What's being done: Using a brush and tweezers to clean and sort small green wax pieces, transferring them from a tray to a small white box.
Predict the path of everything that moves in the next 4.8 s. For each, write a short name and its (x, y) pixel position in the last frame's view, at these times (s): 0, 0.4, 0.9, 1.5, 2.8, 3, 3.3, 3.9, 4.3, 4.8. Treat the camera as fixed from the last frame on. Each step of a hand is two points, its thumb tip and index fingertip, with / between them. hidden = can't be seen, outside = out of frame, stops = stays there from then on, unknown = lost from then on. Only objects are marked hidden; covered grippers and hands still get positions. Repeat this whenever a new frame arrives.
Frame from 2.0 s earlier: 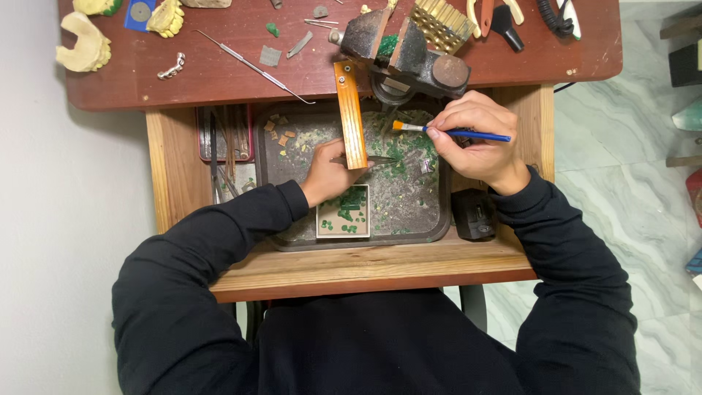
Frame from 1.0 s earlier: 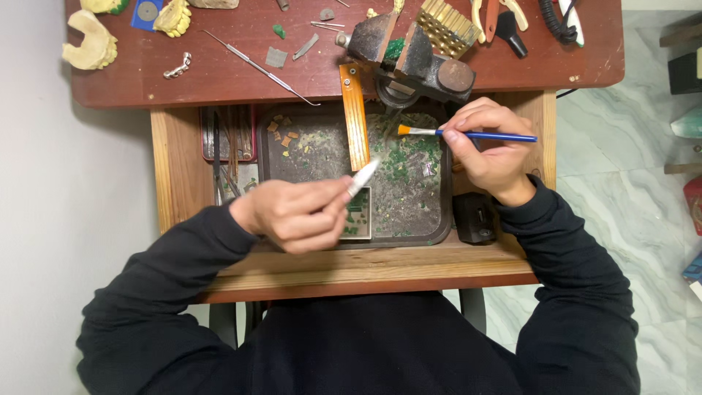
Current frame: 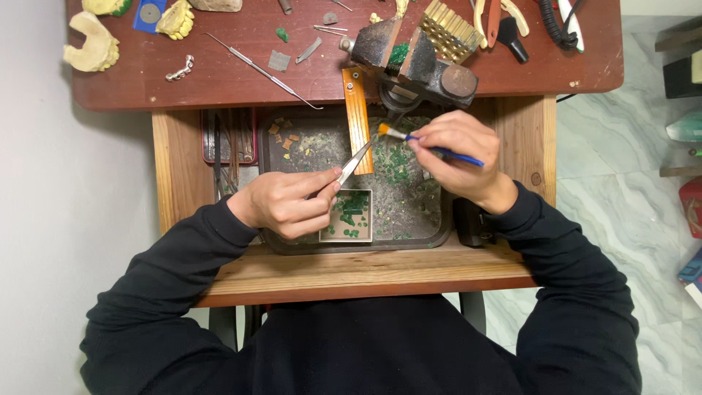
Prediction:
blue-handled brush with orange bristles: (431, 146) (428, 149) (433, 146) (432, 157) (424, 169) (425, 168) (428, 167) (436, 143) (439, 144) (453, 135)
metal tweezers: (339, 181) (338, 180) (338, 180) (314, 150) (309, 140) (309, 140) (310, 140) (309, 140) (309, 140) (339, 179)
left hand: (332, 202)/(332, 202) (333, 200)/(331, 201) (333, 199)/(332, 200) (325, 148)/(308, 146) (322, 136)/(308, 134) (322, 136)/(308, 134) (323, 136)/(308, 134) (323, 136)/(308, 134) (323, 136)/(307, 135) (336, 197)/(333, 202)
right hand: (413, 143)/(417, 148) (409, 149)/(414, 153) (413, 143)/(417, 147) (411, 154)/(417, 160) (409, 161)/(411, 169) (408, 160)/(410, 168) (410, 157)/(413, 164) (417, 134)/(433, 138) (418, 134)/(435, 139) (430, 125)/(446, 129)

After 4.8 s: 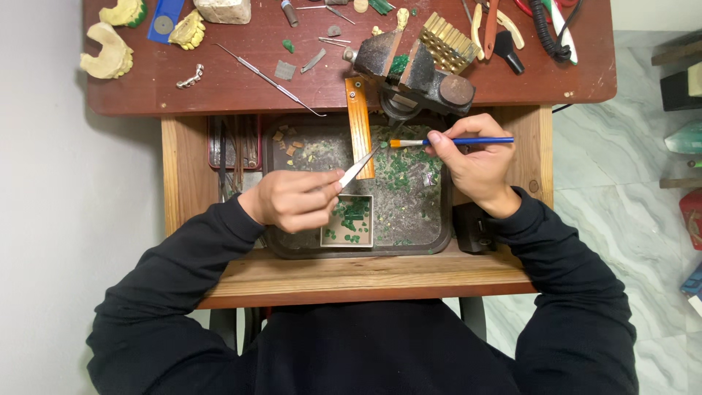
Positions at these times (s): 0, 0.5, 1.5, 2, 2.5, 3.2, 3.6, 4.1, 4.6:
blue-handled brush with orange bristles: (452, 142) (440, 143) (437, 146) (437, 146) (439, 148) (440, 148) (454, 142) (446, 145) (449, 134)
metal tweezers: (341, 183) (343, 186) (343, 184) (343, 183) (344, 183) (343, 183) (359, 227) (326, 218) (361, 198)
small green wax piece: (382, 145) (379, 146) (382, 144) (382, 144) (383, 144) (382, 144) (386, 205) hidden hidden
left hand: (338, 201)/(335, 205) (335, 215)/(334, 209) (338, 209)/(333, 207) (337, 206)/(333, 206) (338, 205)/(333, 207) (339, 205)/(333, 206) (352, 250)/(343, 254) (318, 213)/(328, 218) (358, 197)/(366, 197)
right hand: (430, 132)/(445, 136) (418, 139)/(436, 139) (414, 141)/(430, 144) (414, 139)/(429, 145) (417, 142)/(429, 149) (420, 142)/(430, 150) (432, 132)/(450, 140) (428, 137)/(445, 142) (427, 133)/(441, 128)

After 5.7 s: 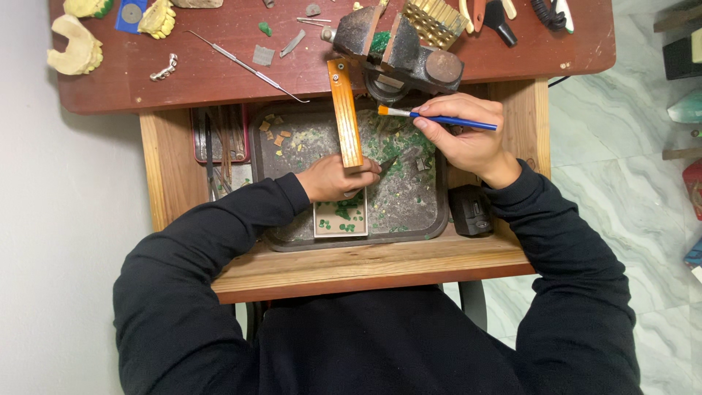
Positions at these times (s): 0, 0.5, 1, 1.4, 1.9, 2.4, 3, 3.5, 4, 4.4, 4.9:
blue-handled brush with orange bristles: (438, 118) (438, 118) (461, 121) (425, 129) (414, 131) (411, 133) (421, 126) (413, 130) (413, 129) (413, 136) (417, 135)
metal tweezers: (370, 179) (369, 180) (358, 204) (320, 178) (319, 179) (325, 180) (323, 177) (316, 175) (318, 178) (318, 179) (323, 181)
small green wax piece: hidden (400, 154) (386, 170) (351, 129) (348, 132) (352, 133) stops
left hand: (363, 177)/(370, 183) (366, 179)/(371, 183) (360, 227)/(360, 224) (318, 213)/(320, 201) (314, 210)/(318, 200) (321, 215)/(326, 203) (318, 201)/(320, 195) (313, 197)/(315, 195) (315, 201)/(317, 198) (316, 200)/(315, 199) (320, 217)/(317, 209)
right hand: (413, 117)/(421, 114) (413, 116)/(421, 115) (437, 115)/(443, 115) (401, 129)/(409, 127) (393, 132)/(400, 132) (392, 133)/(394, 133) (396, 127)/(403, 126) (388, 129)/(394, 130) (390, 128)/(392, 129) (388, 136)/(390, 138) (390, 133)/(396, 135)

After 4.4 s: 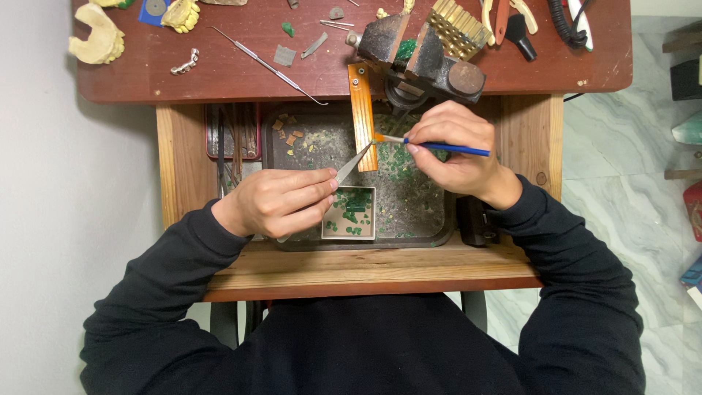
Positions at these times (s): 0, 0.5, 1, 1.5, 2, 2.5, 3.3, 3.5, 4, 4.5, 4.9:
blue-handled brush with orange bristles: (432, 145) (436, 144) (435, 141) (425, 153) (432, 148) (431, 149) (431, 150) (429, 153) (449, 142) (435, 151) (431, 154)
metal tweezers: (335, 182) (340, 185) (339, 184) (339, 185) (339, 185) (339, 185) (339, 184) (339, 184) (311, 171) (305, 145) (306, 144)
left hand: (331, 203)/(330, 202) (335, 220)/(331, 212) (333, 224)/(331, 212) (335, 223)/(330, 213) (333, 224)/(329, 212) (334, 225)/(328, 213) (335, 223)/(328, 213) (333, 222)/(328, 213) (317, 178)/(313, 183) (309, 143)/(296, 139) (310, 141)/(296, 137)
right hand: (407, 143)/(408, 145) (409, 141)/(414, 143) (412, 140)/(413, 142) (402, 148)/(406, 152) (405, 143)/(410, 148) (406, 146)/(409, 149) (405, 146)/(409, 148) (405, 149)/(409, 151) (422, 136)/(427, 141) (409, 149)/(413, 152) (404, 151)/(408, 155)

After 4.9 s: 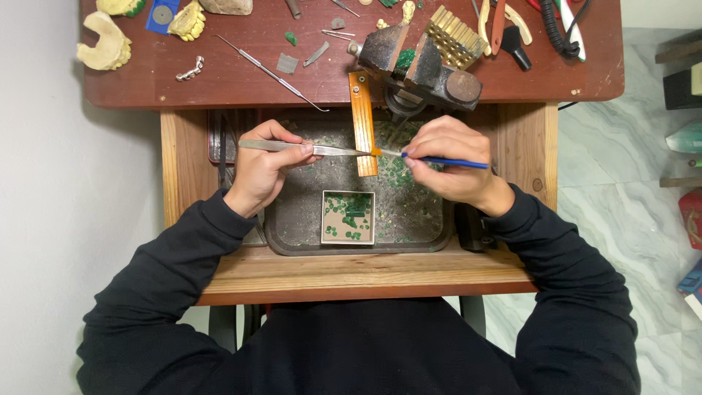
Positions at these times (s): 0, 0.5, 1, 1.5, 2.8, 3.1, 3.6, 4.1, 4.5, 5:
blue-handled brush with orange bristles: (430, 159) (431, 161) (436, 156) (426, 154) (435, 157) (449, 152) (440, 156) (440, 161) (451, 155) (454, 154)
metal tweezers: (307, 149) (307, 149) (307, 148) (307, 149) (308, 149) (312, 168) (344, 197) (344, 198) (342, 218) (328, 210)
small green wax piece: (375, 155) (376, 154) (377, 153) (376, 154) (375, 156) (375, 154) (379, 160) (379, 160) (370, 194) hidden
left hand: (311, 147)/(298, 143) (311, 147)/(298, 141) (310, 147)/(297, 141) (311, 147)/(298, 142) (311, 148)/(298, 142) (319, 169)/(308, 176) (335, 229)/(334, 225) (332, 233)/(332, 224) (339, 239)/(337, 237) (335, 213)/(328, 216)
right hand: (404, 156)/(407, 160) (405, 159)/(411, 163) (409, 149)/(416, 155) (403, 153)/(406, 154) (408, 152)/(414, 156) (419, 145)/(430, 149) (412, 152)/(420, 157) (411, 152)/(419, 159) (421, 144)/(429, 151) (422, 146)/(432, 152)

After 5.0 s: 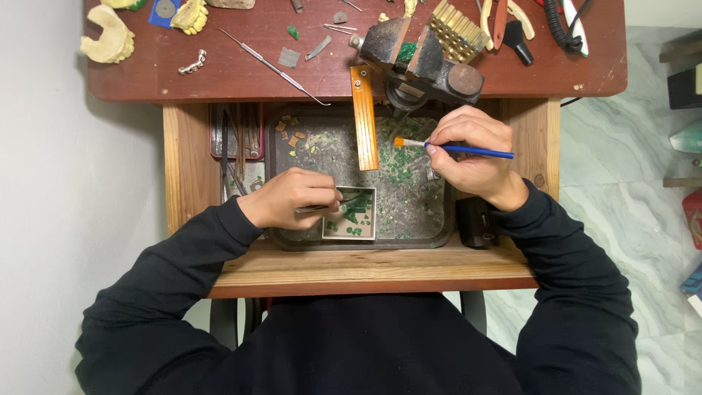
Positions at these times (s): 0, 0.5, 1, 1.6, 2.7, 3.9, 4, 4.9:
blue-handled brush with orange bristles: (454, 148) (465, 139) (465, 134) (467, 133) (456, 134) (436, 145) (441, 143) (453, 142)
metal tweezers: (329, 204) (378, 196) (380, 198) (383, 195) (341, 182) (343, 184) (343, 183) (323, 164)
small green wax piece: hidden hidden hidden (414, 170) (378, 139) (379, 146) (380, 144) (386, 146)
left hand: (336, 208)/(328, 210) (378, 199)/(380, 202) (380, 193)/(380, 195) (386, 191)/(384, 194) (335, 208)/(336, 206) (336, 211)/(337, 207) (335, 211)/(336, 206) (331, 167)/(324, 172)
right hand: (423, 140)/(432, 146) (436, 136)/(446, 136) (440, 131)/(449, 129) (440, 131)/(451, 130) (428, 137)/(437, 134) (412, 144)/(414, 145) (415, 140)/(417, 141) (424, 133)/(431, 138)

